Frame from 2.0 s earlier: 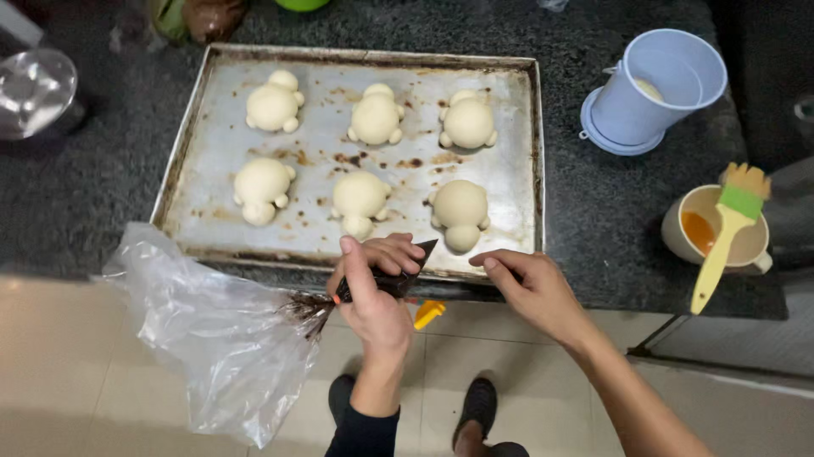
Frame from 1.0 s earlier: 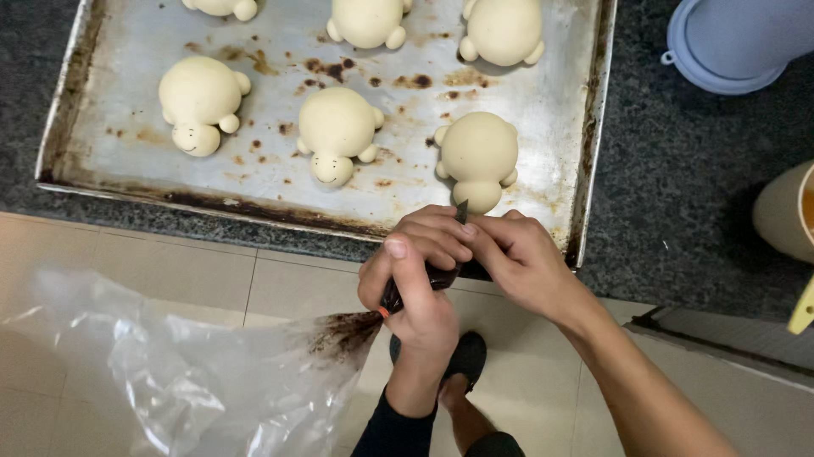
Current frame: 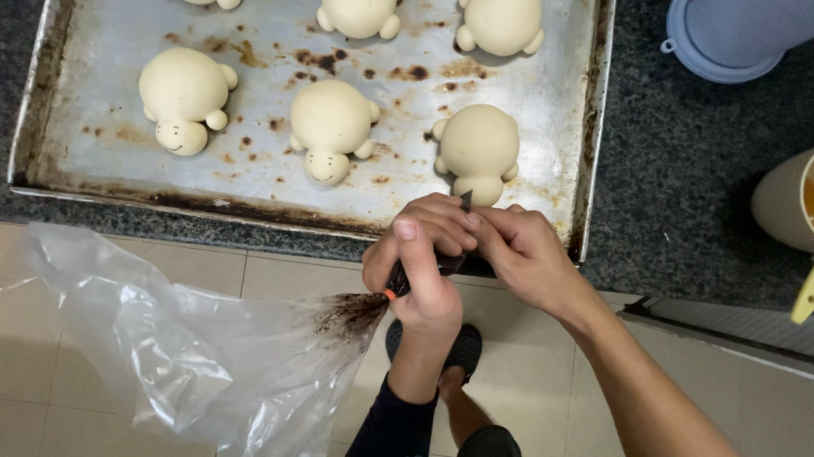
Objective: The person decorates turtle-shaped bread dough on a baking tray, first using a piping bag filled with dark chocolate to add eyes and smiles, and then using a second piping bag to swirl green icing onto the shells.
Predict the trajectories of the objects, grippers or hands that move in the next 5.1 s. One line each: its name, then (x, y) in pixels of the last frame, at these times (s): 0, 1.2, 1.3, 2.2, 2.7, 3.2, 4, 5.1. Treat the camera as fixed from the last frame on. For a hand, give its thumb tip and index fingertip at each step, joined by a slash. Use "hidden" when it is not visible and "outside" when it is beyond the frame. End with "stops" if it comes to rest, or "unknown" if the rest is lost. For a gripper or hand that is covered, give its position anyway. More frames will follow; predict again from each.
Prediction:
chocolate piping bag: (369, 305) (379, 305) (380, 305) (354, 301) (359, 293) (360, 291) (358, 294) (346, 297)
left hand: (404, 219)/(451, 249) (426, 220)/(468, 250) (427, 220)/(470, 250) (390, 225)/(444, 259) (399, 217)/(450, 252) (397, 213)/(451, 251) (392, 217)/(445, 252) (373, 220)/(428, 249)
right hand: (470, 220)/(463, 235) (486, 227)/(473, 232) (485, 228)/(472, 231) (483, 235)/(491, 254) (485, 233)/(478, 236) (482, 232)/(472, 229) (480, 232)/(474, 241) (467, 230)/(471, 248)

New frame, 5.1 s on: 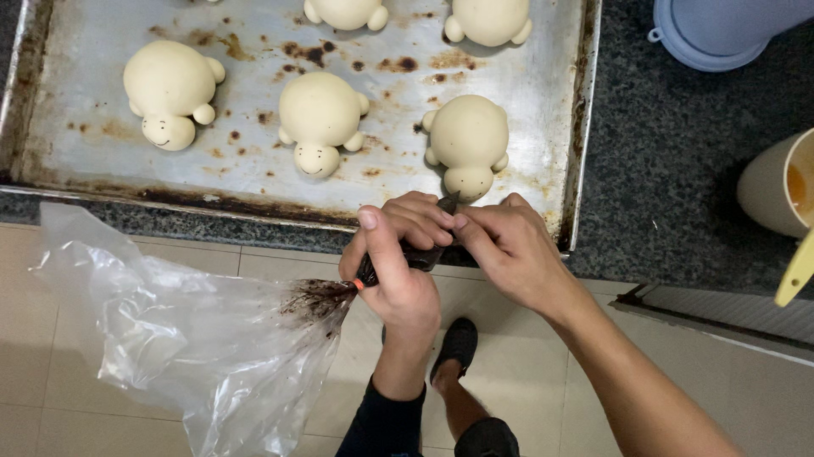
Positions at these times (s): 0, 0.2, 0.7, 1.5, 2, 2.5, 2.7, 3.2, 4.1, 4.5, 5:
chocolate piping bag: (338, 292) (333, 292) (336, 290) (333, 299) (340, 284) (344, 277) (345, 276) (341, 285) (376, 283) (376, 285) (364, 299)
left hand: (365, 214)/(421, 243) (362, 215)/(421, 247) (365, 214)/(421, 245) (357, 220)/(419, 244) (370, 204)/(429, 238) (377, 197)/(434, 231) (375, 197)/(432, 231) (373, 204)/(432, 236) (418, 199)/(469, 234) (417, 202)/(467, 234) (403, 213)/(460, 241)
right hand: (460, 224)/(465, 242) (463, 226)/(460, 235) (460, 225)/(463, 242) (463, 220)/(468, 239) (464, 217)/(458, 235) (464, 216)/(455, 231) (463, 216)/(457, 233) (469, 217)/(466, 232) (480, 217)/(464, 214) (477, 218)/(463, 215) (481, 219)/(469, 225)

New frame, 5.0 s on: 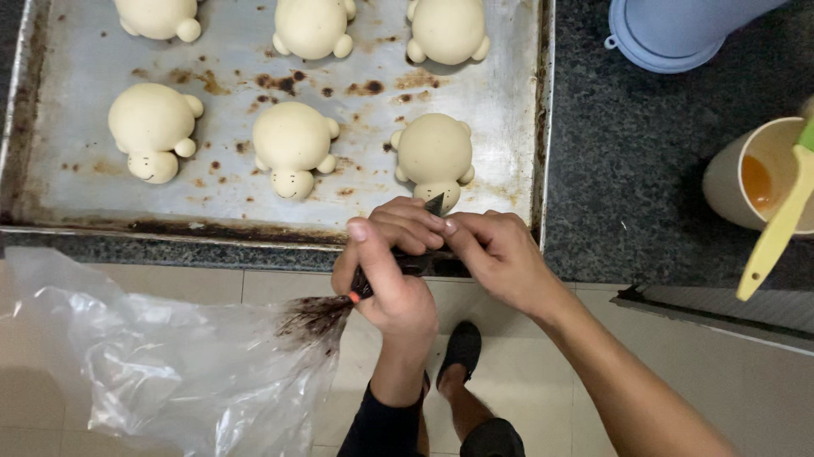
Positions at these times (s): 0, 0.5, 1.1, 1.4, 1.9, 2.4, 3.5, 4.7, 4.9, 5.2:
chocolate piping bag: (334, 307) (201, 344) outside outside outside outside outside outside outside outside
metal baking tray: (285, 89) (285, 89) (297, 103) (306, 141) (334, 158) (304, 171) (297, 150) (270, 77) (296, 84) (312, 88)
left hand: (354, 225)/(415, 248) (190, 260)/(275, 285) outside/(119, 383) outside/(85, 416) outside outside outside outside outside outside
right hand: (448, 226)/(440, 231) (564, 146)/(567, 144) (517, 163)/(519, 169) (509, 210)/(508, 214) (467, 288)/(453, 291) (347, 338)/(338, 337) (449, 163)/(462, 196) (259, 227)/(243, 227) (269, 218)/(240, 228) (275, 219)/(247, 222)

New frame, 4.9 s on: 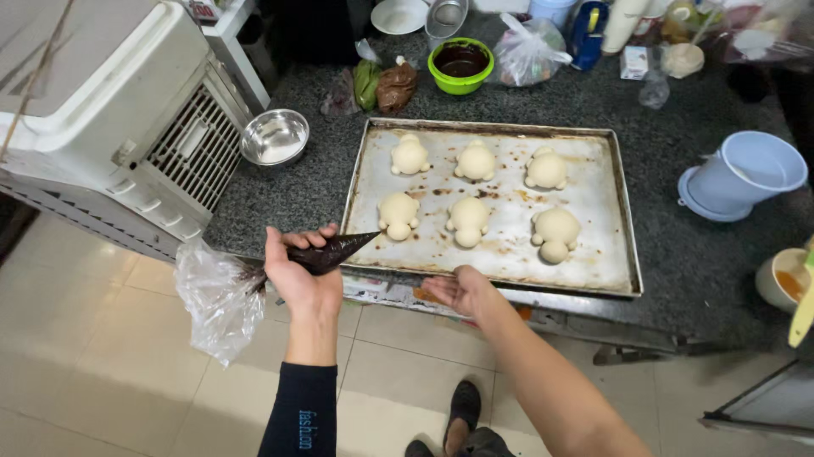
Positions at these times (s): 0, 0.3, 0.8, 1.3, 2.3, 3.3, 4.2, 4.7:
chocolate piping bag: (259, 273) (283, 259) (278, 223) (256, 226) (320, 262) (326, 261) stops
left hand: (266, 231)/(297, 248) (289, 216)/(319, 233) (295, 187)/(317, 207) (268, 195)/(291, 211) (321, 219)/(355, 224) (328, 215)/(359, 225) stops
right hand: (454, 273)/(434, 276) (458, 274)/(438, 274) (456, 281)/(433, 284) (422, 265)/(416, 279) (387, 237)/(381, 248) (387, 237)/(384, 247) (389, 237)/(386, 245) (392, 233)/(391, 246)

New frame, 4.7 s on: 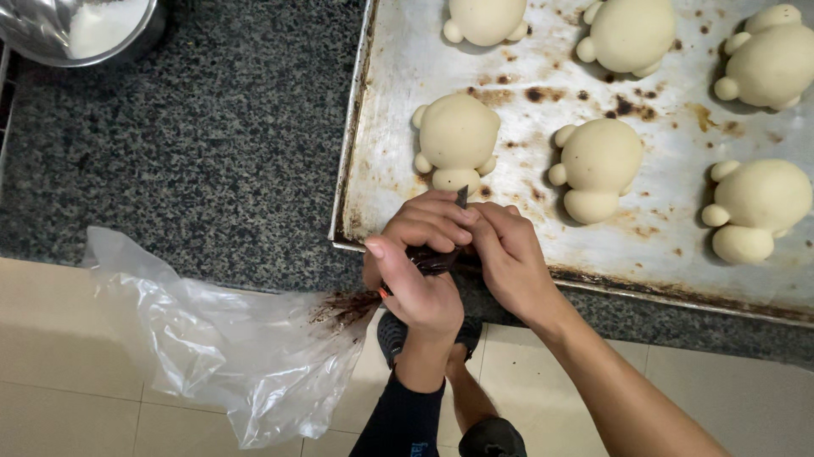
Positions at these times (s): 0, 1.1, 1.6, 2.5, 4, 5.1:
chocolate piping bag: (364, 302) (354, 309) (350, 297) (354, 292) (345, 302) (338, 293)
left hand: (373, 246)/(440, 244) (360, 254)/(434, 252) (354, 245)/(427, 250) (358, 240)/(429, 247) (346, 248)/(417, 249) (339, 239)/(417, 239)

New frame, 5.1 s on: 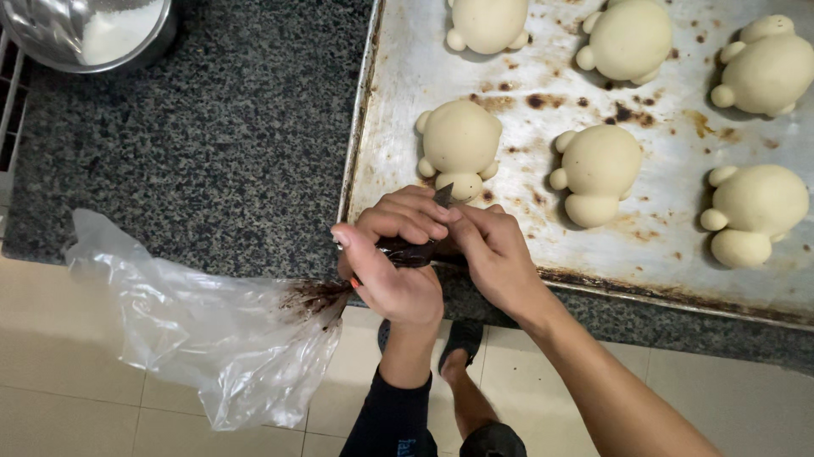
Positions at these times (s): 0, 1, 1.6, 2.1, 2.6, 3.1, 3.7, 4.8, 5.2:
chocolate piping bag: (336, 291) (337, 278) (345, 282) (358, 269) (358, 268) (337, 292) (399, 392) (492, 326) (495, 313)
left hand: (337, 236)/(414, 237) (341, 222)/(415, 229) (354, 224)/(427, 234) (376, 208)/(442, 225) (376, 208)/(442, 225) (350, 235)/(428, 239) (411, 324)/(496, 333) (551, 279)/(598, 280) (552, 265)/(596, 267)
right hand: (453, 214)/(446, 233) (451, 211)/(442, 228) (462, 212)/(454, 229) (468, 213)/(448, 223) (466, 213)/(444, 221) (473, 213)/(456, 231) (607, 255)/(571, 259) (579, 247)/(562, 261) (575, 241)/(557, 253)

